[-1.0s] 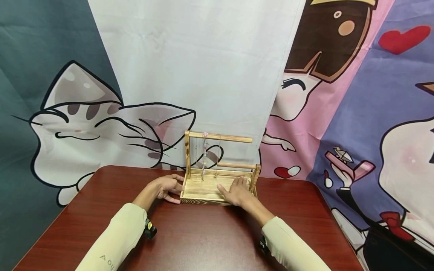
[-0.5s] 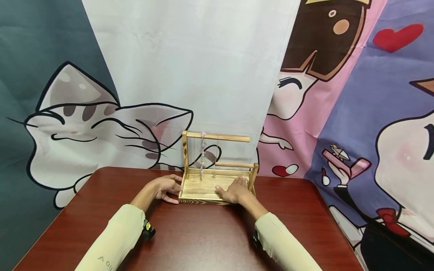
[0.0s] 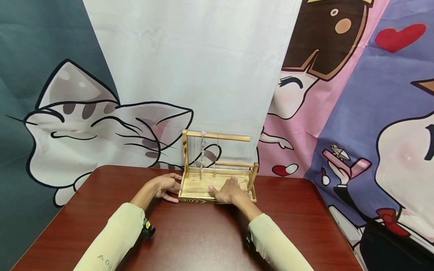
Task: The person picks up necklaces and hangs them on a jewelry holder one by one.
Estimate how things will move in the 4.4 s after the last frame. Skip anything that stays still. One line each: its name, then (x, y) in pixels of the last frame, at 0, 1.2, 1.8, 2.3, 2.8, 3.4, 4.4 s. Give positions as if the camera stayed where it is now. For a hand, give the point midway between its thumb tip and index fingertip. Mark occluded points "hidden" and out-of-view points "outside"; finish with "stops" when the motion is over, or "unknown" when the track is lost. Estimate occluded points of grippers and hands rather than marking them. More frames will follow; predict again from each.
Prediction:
right hand: (219, 183) (209, 185) (220, 180) (224, 182) (221, 181) (221, 183) (222, 177)

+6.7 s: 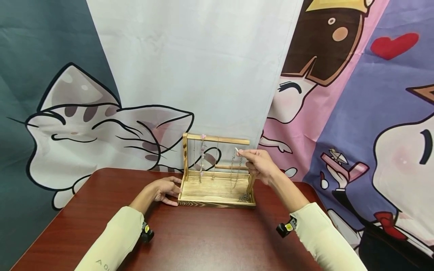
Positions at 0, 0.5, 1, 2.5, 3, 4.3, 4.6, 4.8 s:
thin necklace with small pale pendant: (236, 167) (238, 157) (243, 148) (254, 137) (249, 140) (233, 148) (229, 148) (226, 149)
right hand: (238, 154) (240, 145) (247, 136) (257, 122) (251, 126) (234, 134) (230, 136) (228, 136)

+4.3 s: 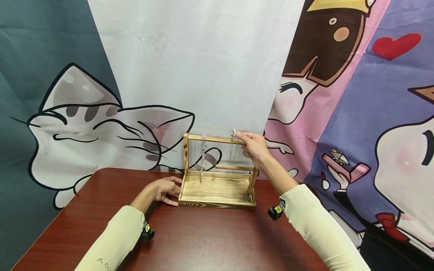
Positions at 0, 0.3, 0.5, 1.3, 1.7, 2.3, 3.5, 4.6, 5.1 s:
thin necklace with small pale pendant: (234, 148) (230, 149) (226, 149) (222, 153) (222, 155) (221, 157) stops
right hand: (234, 134) (230, 136) (229, 137) (227, 143) (228, 148) (225, 154) (227, 175) (229, 203) (231, 208)

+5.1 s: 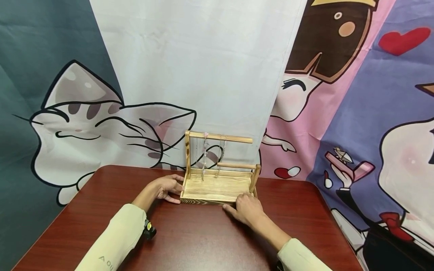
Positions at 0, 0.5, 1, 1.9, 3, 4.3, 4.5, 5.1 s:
silver chain necklace: hidden hidden hidden hidden (211, 191) (218, 186) stops
right hand: (233, 206) (231, 213) (227, 212) (208, 205) (203, 191) (224, 189) stops

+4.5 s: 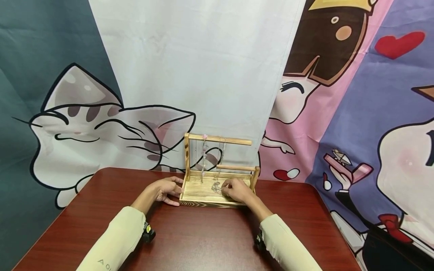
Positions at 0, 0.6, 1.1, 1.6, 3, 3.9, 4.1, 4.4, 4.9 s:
silver chain necklace: (216, 187) (217, 187) (218, 187) (218, 187) (222, 187) (225, 186) (226, 186) (229, 182) (234, 172)
right hand: (221, 190) (223, 189) (223, 188) (224, 189) (225, 180) (229, 174) (231, 172) (234, 165) (240, 152)

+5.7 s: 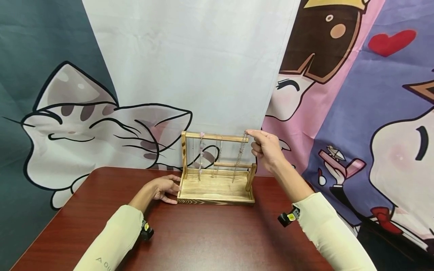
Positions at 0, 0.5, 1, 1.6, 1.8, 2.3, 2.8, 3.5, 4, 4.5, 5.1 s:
silver chain necklace: (240, 154) (245, 147) (252, 137) (257, 127) (257, 127) (252, 136) (248, 137) (244, 139) (238, 142) (232, 145) (227, 151)
right hand: (247, 131) (254, 121) (260, 112) (265, 100) (265, 99) (259, 109) (253, 112) (250, 115) (244, 117) (237, 122) (230, 128)

